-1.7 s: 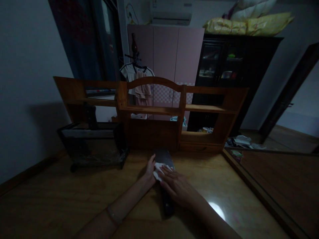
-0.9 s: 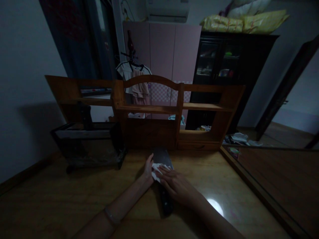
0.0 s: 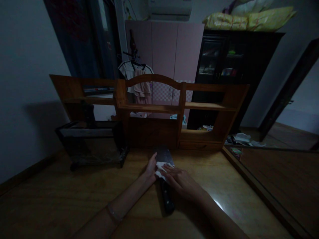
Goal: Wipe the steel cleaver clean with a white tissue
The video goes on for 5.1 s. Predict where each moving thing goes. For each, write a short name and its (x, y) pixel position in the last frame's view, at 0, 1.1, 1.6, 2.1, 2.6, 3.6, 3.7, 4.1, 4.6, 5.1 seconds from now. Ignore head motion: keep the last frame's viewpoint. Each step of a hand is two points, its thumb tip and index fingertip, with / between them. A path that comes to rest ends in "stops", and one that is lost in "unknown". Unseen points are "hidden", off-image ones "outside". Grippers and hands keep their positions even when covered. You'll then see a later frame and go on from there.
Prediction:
white tissue: (162, 169) (163, 162) (174, 155) (165, 161) (170, 158) (172, 157) (172, 157) (176, 154) (178, 155) (165, 160)
right hand: (167, 178)/(159, 171) (166, 177)/(161, 164) (172, 168)/(175, 153) (167, 175)/(163, 160) (169, 173)/(166, 158) (169, 171)/(169, 155) (170, 170)/(170, 155) (174, 166)/(174, 152) (174, 166)/(176, 152) (168, 174)/(164, 159)

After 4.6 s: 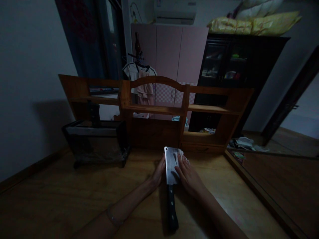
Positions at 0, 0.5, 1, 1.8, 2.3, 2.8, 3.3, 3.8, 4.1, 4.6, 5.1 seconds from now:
steel cleaver with black handle: (171, 181) (170, 182) (171, 182) (171, 181) (170, 182) (171, 182) (170, 182) (171, 183) (173, 187) (172, 189) (169, 189)
white tissue: (180, 157) (168, 162) (180, 155) (178, 156) (168, 161) (177, 158) (171, 161) (181, 156) (179, 154) (179, 156) (182, 157)
left hand: (167, 155)/(176, 155) (166, 154)/(177, 157) (166, 154)/(178, 156) (166, 154)/(177, 156) (165, 155)/(176, 157) (166, 154)/(177, 154) (164, 154)/(176, 158) (165, 154)/(179, 159) (167, 156)/(181, 162) (168, 157)/(183, 166) (168, 156)/(182, 169)
right hand: (176, 168)/(179, 154) (170, 176)/(167, 160) (178, 166)/(178, 153) (176, 169)/(176, 155) (169, 176)/(166, 161) (173, 173)/(176, 156) (169, 176)/(166, 161) (175, 168)/(179, 153) (175, 169)/(177, 153) (174, 171)/(177, 155) (177, 168)/(182, 153)

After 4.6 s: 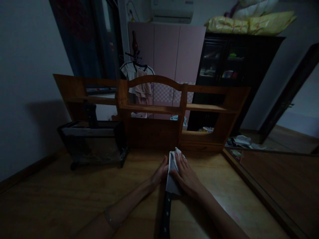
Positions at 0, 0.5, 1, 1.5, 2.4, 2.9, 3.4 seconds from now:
steel cleaver with black handle: (171, 189) (168, 188) (165, 187) (162, 182) (163, 181) (163, 181) (163, 185)
white tissue: (177, 155) (181, 156) (176, 155) (171, 159) (163, 164) (164, 165) (173, 156)
left hand: (167, 157)/(182, 165) (167, 156)/(181, 168) (168, 157)/(182, 172) (165, 154)/(178, 168) unknown
right hand: (173, 171)/(176, 154) (176, 167)/(180, 152) (172, 171)/(175, 154) (169, 176)/(169, 158) (166, 179)/(161, 165) (167, 176)/(162, 163) (171, 169)/(170, 155)

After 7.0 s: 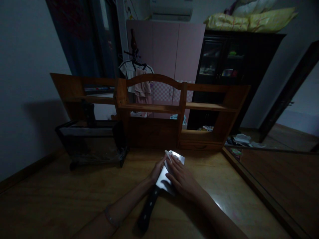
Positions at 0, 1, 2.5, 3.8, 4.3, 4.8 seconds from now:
steel cleaver with black handle: (161, 184) (162, 183) (168, 183) (166, 184) (169, 184) (169, 181)
white tissue: (168, 159) (169, 158) (172, 158) (180, 155) (177, 157) (165, 163)
right hand: (167, 175)/(167, 158) (167, 175)/(165, 159) (169, 172)/(169, 156) (174, 165)/(177, 153) (172, 168)/(174, 154) (170, 172)/(164, 160)

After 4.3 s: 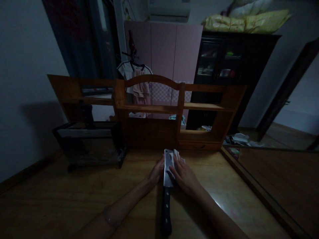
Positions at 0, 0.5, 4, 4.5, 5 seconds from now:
steel cleaver with black handle: (168, 184) (168, 181) hidden (160, 182) (162, 180)
white tissue: (176, 157) (164, 163) (161, 168) (165, 161) (166, 160)
right hand: (171, 168)/(173, 154) (169, 172)/(163, 160) (166, 176)/(158, 170) (168, 173)/(163, 162) (170, 171)/(165, 159)

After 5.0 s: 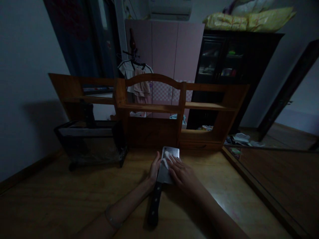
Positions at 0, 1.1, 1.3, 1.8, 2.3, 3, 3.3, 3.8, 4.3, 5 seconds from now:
white tissue: (167, 160) (164, 161) (173, 155) (162, 164) (173, 157) (162, 163) (171, 157) (162, 164) (167, 161) (163, 162)
left hand: (162, 152)/(173, 157) (162, 152)/(172, 158) (162, 151)/(176, 153) (161, 154)/(168, 162) (161, 153)/(174, 156) (162, 152)/(170, 159) (161, 152)/(174, 155) (163, 153)/(169, 160) (163, 153)/(172, 155) (162, 153)/(170, 158)
right hand: (171, 171)/(166, 159) (169, 173)/(163, 162) (174, 166)/(169, 156) (167, 177)/(160, 164) (174, 166)/(170, 155) (167, 175)/(161, 162) (173, 167)/(168, 156) (166, 177)/(160, 163) (169, 172)/(167, 157) (164, 178)/(162, 160)

